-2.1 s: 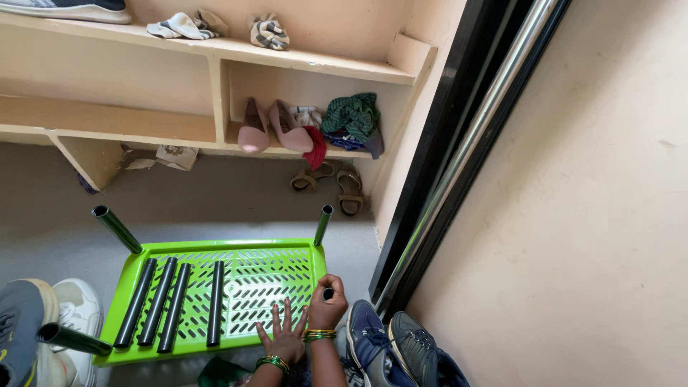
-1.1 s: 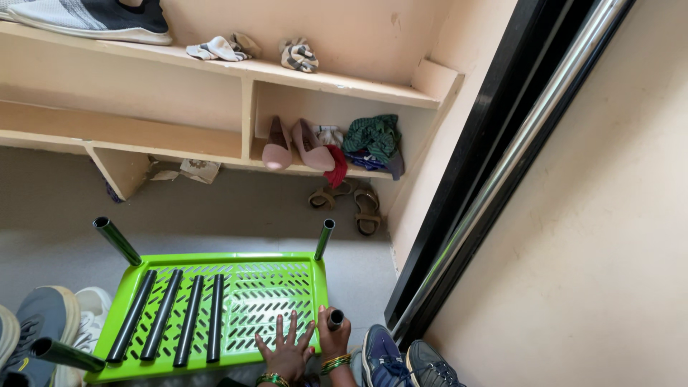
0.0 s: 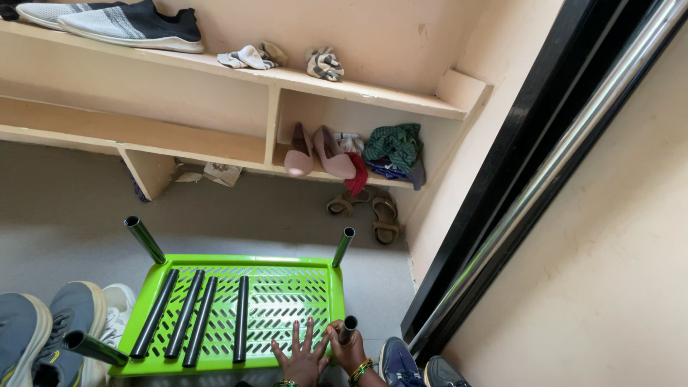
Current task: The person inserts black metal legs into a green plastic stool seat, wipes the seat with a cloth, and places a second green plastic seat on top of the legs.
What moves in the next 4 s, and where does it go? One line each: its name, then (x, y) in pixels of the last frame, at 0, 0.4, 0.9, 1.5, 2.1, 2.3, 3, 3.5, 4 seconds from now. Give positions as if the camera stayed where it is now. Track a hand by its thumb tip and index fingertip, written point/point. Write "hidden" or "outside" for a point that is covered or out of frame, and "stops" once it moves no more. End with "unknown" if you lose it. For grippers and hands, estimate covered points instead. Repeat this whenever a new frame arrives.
black metal tube leg: (346, 331) (351, 329) (353, 330) (357, 342) stops
left hand: (329, 358)/(328, 333) (328, 357)/(327, 331) (326, 357)/(325, 328) (294, 357)/(289, 329) (281, 361)/(279, 344) (272, 362)/(273, 349) outside outside outside
right hand: (328, 329)/(327, 331) (340, 320)/(338, 320) (345, 321)/(348, 324) (322, 342)/(348, 345) (278, 332)/(272, 333) (267, 341)/(262, 339) outside outside outside

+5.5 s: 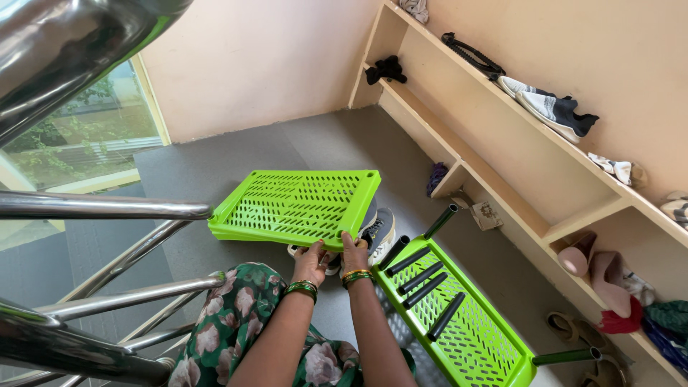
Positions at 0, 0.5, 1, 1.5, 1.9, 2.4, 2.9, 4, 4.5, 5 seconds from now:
green perforated plastic seat: (298, 205) (309, 200) (333, 191) (365, 185) (401, 204) (446, 251) (467, 274) (487, 295) (481, 281) (487, 275)
purple patterned cloth: outside outside outside outside outside outside outside outside outside (522, 359)
left hand: (321, 241)/(310, 239) (337, 244)/(310, 235) (334, 234)/(320, 220) (353, 231)/(354, 221) (384, 243)/(394, 241) (440, 289)/(445, 285) (464, 322)/(468, 316) (484, 347)/(487, 343) (482, 334)/(486, 332) (485, 332)/(492, 331)
right hand: (345, 229)/(350, 236) (360, 233)/(368, 231) (392, 246)/(396, 240) (448, 270)/(449, 263) (503, 322)/(498, 310) outside/(559, 380) outside outside outside (503, 381)/(524, 371)

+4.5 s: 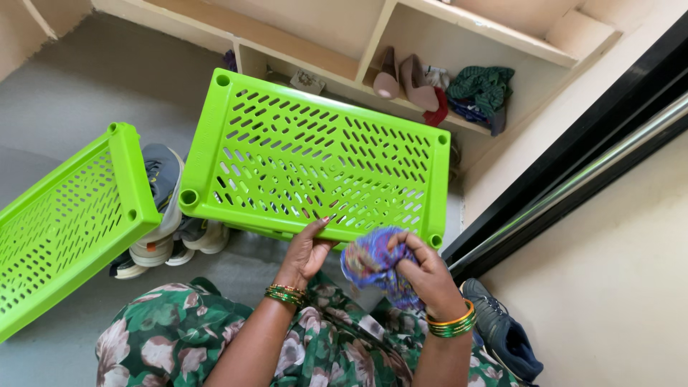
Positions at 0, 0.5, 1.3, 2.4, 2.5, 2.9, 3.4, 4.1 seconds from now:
green perforated plastic seat: (325, 159) (324, 150) (320, 149) (309, 143) (316, 147) (325, 156) (321, 167) (322, 179)
purple patterned cloth: (378, 263) (349, 227) (356, 222) (361, 223) (339, 222) (347, 222) (346, 228) (338, 233)
left hand: (323, 220)/(329, 214) (321, 220)/(329, 212) (298, 214)/(327, 207) (296, 211)/(320, 201) (298, 210)/(322, 205) (311, 215)/(329, 205) (317, 220)/(328, 213) (214, 217)/(246, 189)
right hand: (396, 265)/(387, 248) (353, 249)/(363, 229) (357, 236)/(361, 226) (361, 247)/(354, 224) (329, 246)/(325, 225) (345, 242)/(337, 224) (343, 242)/(340, 226) (343, 250)/(339, 230)

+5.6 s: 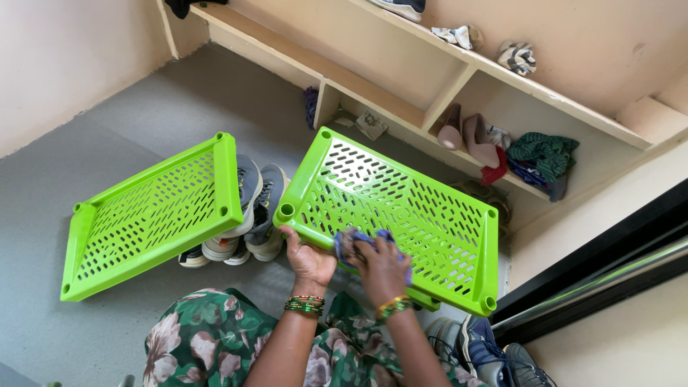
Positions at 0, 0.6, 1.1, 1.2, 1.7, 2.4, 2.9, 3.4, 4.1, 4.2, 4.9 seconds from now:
green perforated plastic seat: (394, 217) (394, 216) (395, 219) (396, 220) (396, 216) (399, 214) (396, 224) (399, 240) (407, 217) (401, 216) (398, 215)
purple patterned cloth: (365, 247) (388, 261) (447, 286) (447, 288) (353, 237) (462, 251) (372, 235) (391, 248) (401, 231) (365, 235) (434, 238)
left hand: (280, 228)/(310, 206) (279, 229)/(308, 205) (281, 228)/(308, 206) (282, 228)/(308, 206) (282, 225)/(312, 207) (288, 223)/(313, 204) (290, 225)/(315, 208) (335, 236)/(334, 230) (334, 245)/(335, 227) (326, 244)/(330, 228) (324, 242)/(320, 221)
right hand: (352, 259)/(358, 242) (384, 274)/(378, 258) (451, 300)/(443, 281) (452, 300)/(446, 281) (357, 253)/(350, 242) (436, 257)/(451, 252) (353, 253)/(359, 237) (371, 267)/(377, 255) (373, 254)/(383, 234) (344, 263)/(350, 241) (398, 251)/(422, 237)

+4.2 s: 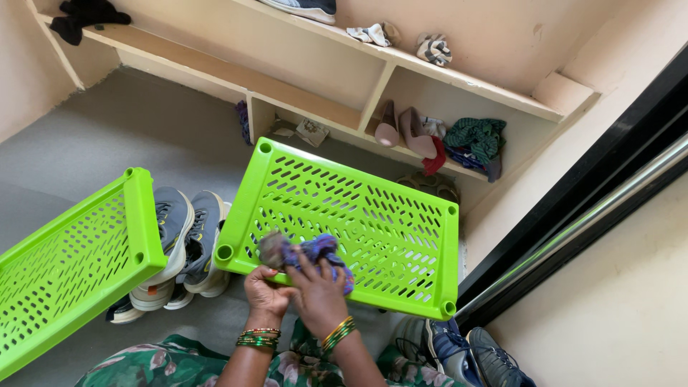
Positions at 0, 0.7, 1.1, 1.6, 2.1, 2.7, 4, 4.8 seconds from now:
purple patterned cloth: (306, 255) (380, 242) (306, 254) (280, 229) (273, 170) (300, 163) (288, 232) (346, 256)
left hand: (272, 270)/(274, 251) (268, 269)/(262, 246) (264, 265)/(261, 249) (270, 276)/(274, 253) (277, 273)/(278, 250) (277, 275)/(275, 247) (264, 252)/(273, 239) (258, 253)/(266, 240)
right hand: (288, 289)/(292, 264) (346, 263)/(369, 243) (303, 282)/(306, 263) (276, 261)/(262, 248) (289, 208)/(262, 180) (316, 190)/(298, 162) (287, 272)/(270, 246) (345, 303)/(335, 265)

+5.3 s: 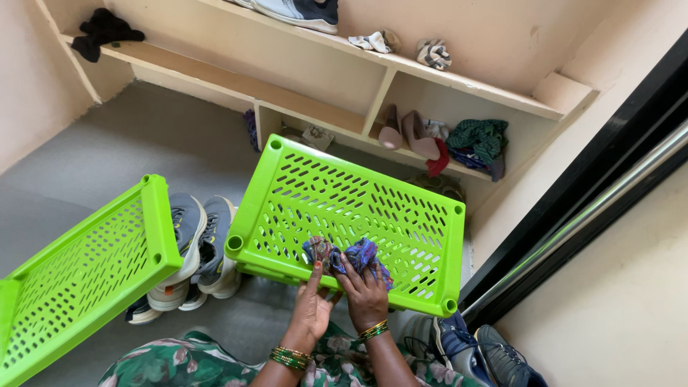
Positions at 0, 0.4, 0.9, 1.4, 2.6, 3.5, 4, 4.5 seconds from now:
green perforated plastic seat: (354, 221) (336, 231) (338, 241) (334, 234) (336, 232) stops
purple patterned cloth: (346, 257) (331, 259) (330, 258) (392, 252) (383, 250) (342, 248) (396, 244) (331, 222)
left hand: (316, 270)/(317, 265) (301, 271)/(304, 266) (305, 270)/(305, 268) (300, 268)/(299, 260) stops
right hand: (345, 284)/(338, 269) (333, 285)/(324, 272) (326, 296)/(322, 269) (374, 266)/(387, 255) (355, 267)/(365, 247) (329, 272)/(326, 256) (373, 258)/(389, 244) (311, 241)/(314, 226)

